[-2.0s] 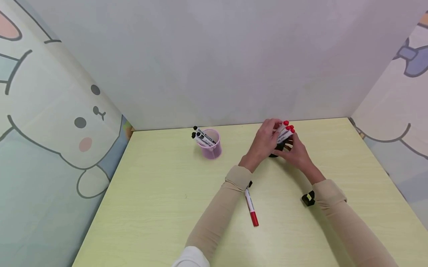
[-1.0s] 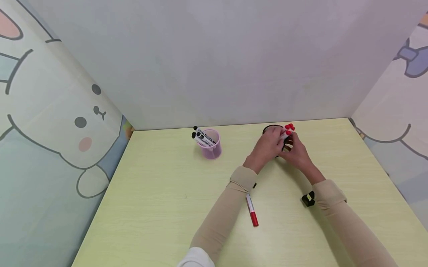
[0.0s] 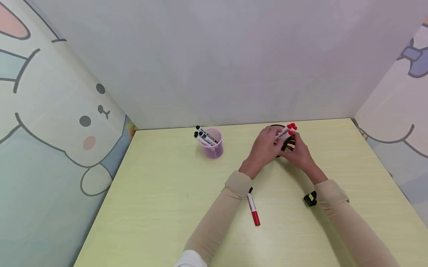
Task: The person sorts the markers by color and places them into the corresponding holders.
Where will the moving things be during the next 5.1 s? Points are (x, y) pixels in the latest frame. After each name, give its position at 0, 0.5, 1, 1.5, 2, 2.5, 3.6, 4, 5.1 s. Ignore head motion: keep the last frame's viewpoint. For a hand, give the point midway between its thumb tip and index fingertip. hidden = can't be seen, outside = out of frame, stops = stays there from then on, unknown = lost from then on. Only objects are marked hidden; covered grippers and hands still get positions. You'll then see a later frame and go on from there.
white marker with red cap: (253, 205) (253, 205) (253, 205) (253, 205) (253, 205) (253, 205) (253, 205) (251, 202) (248, 189)
left hand: (285, 135) (279, 139) (273, 144) (267, 153) (261, 163) (256, 173) (250, 188) (250, 190) (248, 177)

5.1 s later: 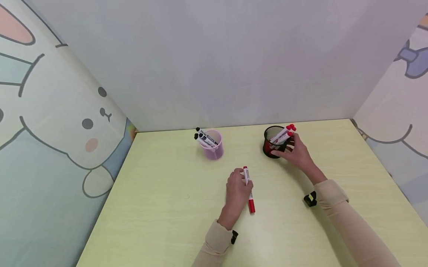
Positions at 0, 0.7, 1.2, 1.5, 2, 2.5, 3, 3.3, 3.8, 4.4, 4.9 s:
white marker with red cap: (249, 190) (248, 174) (250, 162) (250, 153) (254, 144) (257, 136) (261, 129) (265, 126) (272, 126) (279, 130) (279, 134)
left hand: (248, 178) (249, 162) (251, 152) (253, 148) (257, 138) (262, 130) (267, 121) (272, 119) (280, 121) (284, 127) (284, 132)

